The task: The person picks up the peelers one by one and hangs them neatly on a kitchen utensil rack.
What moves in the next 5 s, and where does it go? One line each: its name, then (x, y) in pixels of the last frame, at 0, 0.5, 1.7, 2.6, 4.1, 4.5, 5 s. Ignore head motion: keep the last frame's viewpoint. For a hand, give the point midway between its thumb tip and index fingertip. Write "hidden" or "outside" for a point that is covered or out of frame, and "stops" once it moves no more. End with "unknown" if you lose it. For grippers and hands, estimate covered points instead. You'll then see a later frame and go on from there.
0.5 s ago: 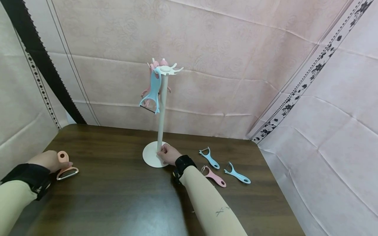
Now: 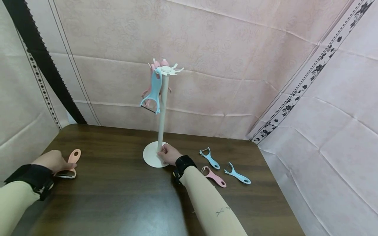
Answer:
orange peeler: hidden (75, 164) (108, 122) (142, 96) (160, 95) (158, 94) (162, 95)

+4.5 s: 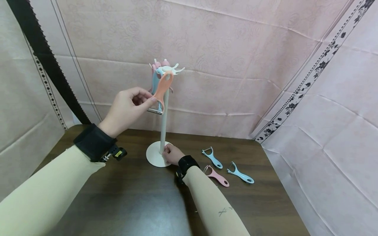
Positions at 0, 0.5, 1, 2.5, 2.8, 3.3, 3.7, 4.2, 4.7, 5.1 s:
pink peeler: (216, 176) (216, 176) (216, 176) (216, 176) (214, 174) (214, 176) (213, 175) (209, 170) (209, 170) (209, 157)
left hand: (152, 100) (149, 108) (143, 125) (162, 149) (163, 148) (163, 148) (163, 151) stops
right hand: (162, 153) (162, 153) (164, 149) (212, 171) (213, 177) (216, 181) (215, 179) (211, 175) (211, 173) (211, 160)

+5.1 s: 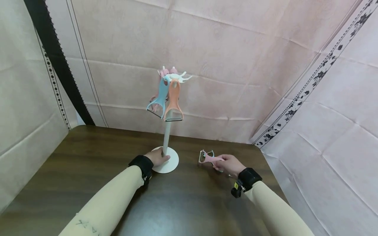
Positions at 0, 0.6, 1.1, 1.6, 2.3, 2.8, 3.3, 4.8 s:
pink peeler: (211, 159) (211, 134) (207, 111) (197, 98) (188, 87) (184, 90) (184, 92) (185, 94)
right hand: (213, 162) (211, 131) (204, 108) (195, 93) (185, 81) (182, 85) (181, 90) (213, 161)

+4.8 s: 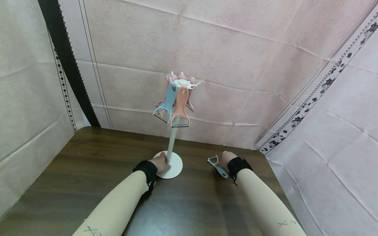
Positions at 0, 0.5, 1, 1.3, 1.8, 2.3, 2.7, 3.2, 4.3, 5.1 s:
light blue peeler: (217, 167) (217, 167) (218, 167) (217, 166) (217, 167) (217, 167) (214, 161) (211, 151) (212, 134) (204, 114)
right hand: (218, 166) (219, 170) (219, 172) (221, 173) (221, 174) (221, 175) (217, 169) (216, 153) (218, 131) (211, 101)

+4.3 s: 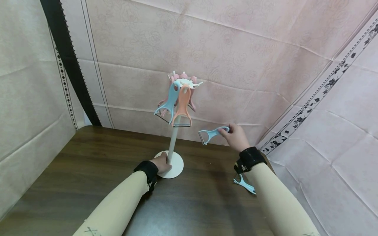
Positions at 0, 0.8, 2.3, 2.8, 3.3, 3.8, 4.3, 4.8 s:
light blue peeler: (214, 134) (205, 114) (202, 99) (195, 99) (193, 96) stops
right hand: (219, 131) (213, 101) (204, 81) (202, 84) (207, 109) (220, 149) (233, 167) (241, 184)

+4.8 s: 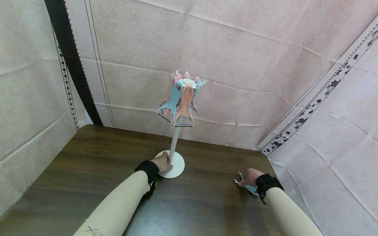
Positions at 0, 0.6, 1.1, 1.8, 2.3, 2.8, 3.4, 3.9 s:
light blue peeler: (247, 186) (247, 185) (247, 185) (244, 183) (237, 158) (228, 135) (218, 122) hidden
right hand: (242, 184) (245, 186) (250, 191) (247, 189) (235, 163) (231, 139) (224, 121) unknown

